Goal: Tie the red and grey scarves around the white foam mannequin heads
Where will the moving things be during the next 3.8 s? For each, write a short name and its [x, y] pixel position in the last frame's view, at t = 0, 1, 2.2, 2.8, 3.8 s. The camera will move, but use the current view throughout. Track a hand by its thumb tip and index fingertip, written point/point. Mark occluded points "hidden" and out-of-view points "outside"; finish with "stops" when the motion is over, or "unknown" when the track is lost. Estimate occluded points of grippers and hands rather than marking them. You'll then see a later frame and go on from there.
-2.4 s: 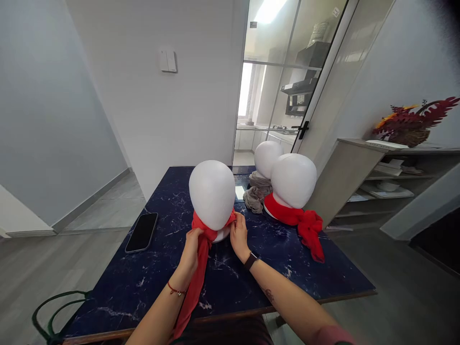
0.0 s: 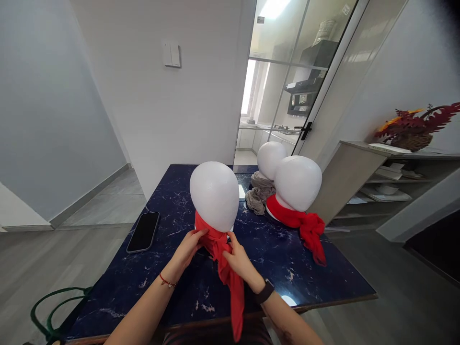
left hand: [210, 229]/[212, 231] [215, 248]/[201, 214] [200, 224]/[198, 215] [194, 218]/[196, 215] [200, 230]/[197, 210]
right hand: [226, 251]/[222, 233] [225, 245]/[227, 252] [242, 228]/[242, 221] [244, 212]/[242, 213] [243, 211]/[240, 206]

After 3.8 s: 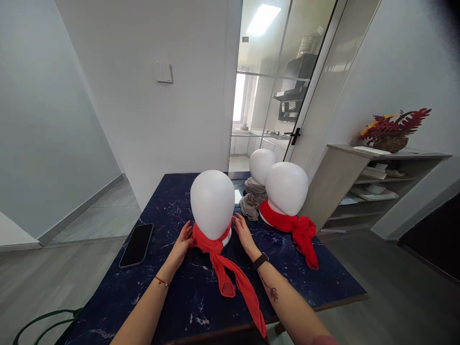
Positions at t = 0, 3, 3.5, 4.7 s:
coral red scarf: [215, 252] hidden [317, 284] [317, 284]
left hand: [195, 240]/[191, 221] [241, 257]/[239, 236] [192, 227]/[193, 218] [183, 231]/[182, 222]

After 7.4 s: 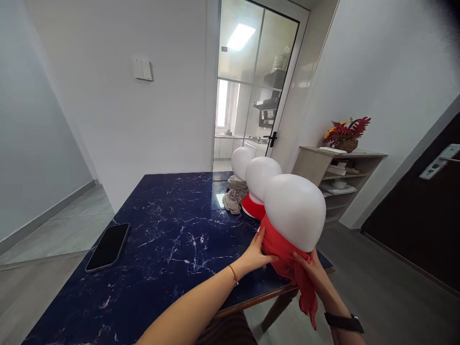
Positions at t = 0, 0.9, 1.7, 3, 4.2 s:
white foam mannequin head: [293, 216] [194, 187] [191, 192] stops
coral red scarf: [292, 261] [198, 237] [191, 233] [192, 225] [162, 218]
right hand: [293, 248]/[299, 235] [212, 216]/[210, 205] [203, 224]/[197, 218] [206, 223]/[203, 213] [230, 210]/[222, 206]

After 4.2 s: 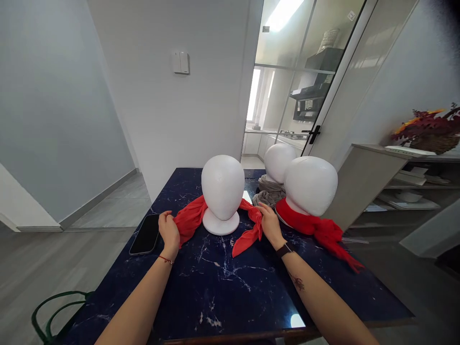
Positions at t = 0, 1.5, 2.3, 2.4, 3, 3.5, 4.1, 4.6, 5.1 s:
white foam mannequin head: [222, 191] [237, 192] [200, 159] [195, 157] [186, 165] [187, 165] [183, 164] stops
coral red scarf: [194, 215] [200, 212] [212, 193] [212, 193] [212, 193] [212, 193] [212, 193] [212, 193] [220, 201]
left hand: [173, 218]/[175, 212] [199, 225]/[199, 225] [191, 188]/[189, 184] [187, 185]/[185, 181] [184, 188]/[176, 183] [192, 189]/[178, 185] [192, 189]/[173, 185] [217, 222]/[207, 202] unknown
right hand: [264, 214]/[255, 209] [220, 221]/[234, 207] [196, 190]/[210, 178] [201, 198]/[213, 184] [226, 227]/[230, 212] [225, 229]/[229, 213] [224, 229]/[228, 213] [237, 218]/[239, 206] [240, 217]/[238, 218]

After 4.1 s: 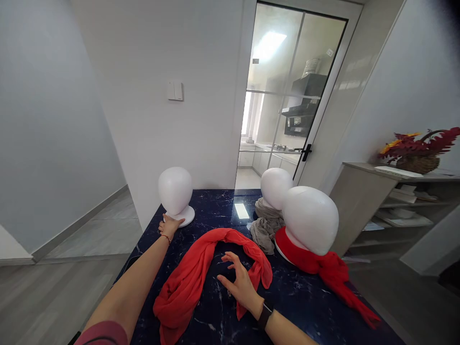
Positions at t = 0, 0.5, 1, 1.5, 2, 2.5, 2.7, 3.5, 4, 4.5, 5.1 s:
coral red scarf: [208, 244] [208, 244] [216, 256] [228, 306] [239, 308] [243, 241] [227, 232] [234, 242] stops
white foam mannequin head: [309, 221] [309, 221] [309, 221] [309, 221] [309, 221] [309, 221] [309, 221] [308, 222] [308, 221] [311, 222] [328, 233]
bright red scarf: [322, 265] [322, 265] [322, 265] [322, 265] [322, 265] [322, 265] [322, 265] [314, 263] [312, 262] [315, 265] [319, 284]
left hand: [185, 220]/[165, 215] [212, 263]/[202, 237] unknown
right hand: [221, 276]/[225, 255] [235, 260]/[237, 245] [239, 256]/[236, 257] [216, 300]/[217, 261] [242, 317]/[232, 272] [234, 232]/[235, 217] [222, 222]/[233, 211] [305, 249]/[327, 235] [298, 245]/[305, 236] [298, 244]/[308, 232] [302, 257]/[322, 242]

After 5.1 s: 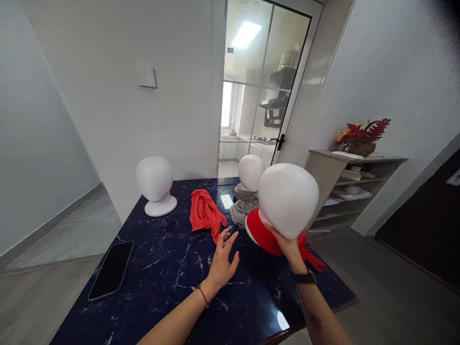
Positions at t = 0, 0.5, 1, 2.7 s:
white foam mannequin head: [287, 203] [228, 215] [213, 217] [228, 203]
bright red scarf: [280, 243] [256, 257] [251, 259] [225, 282]
left hand: [236, 252]/[238, 233] [220, 252]/[211, 229] [215, 245]/[206, 226] [204, 306]/[211, 315]

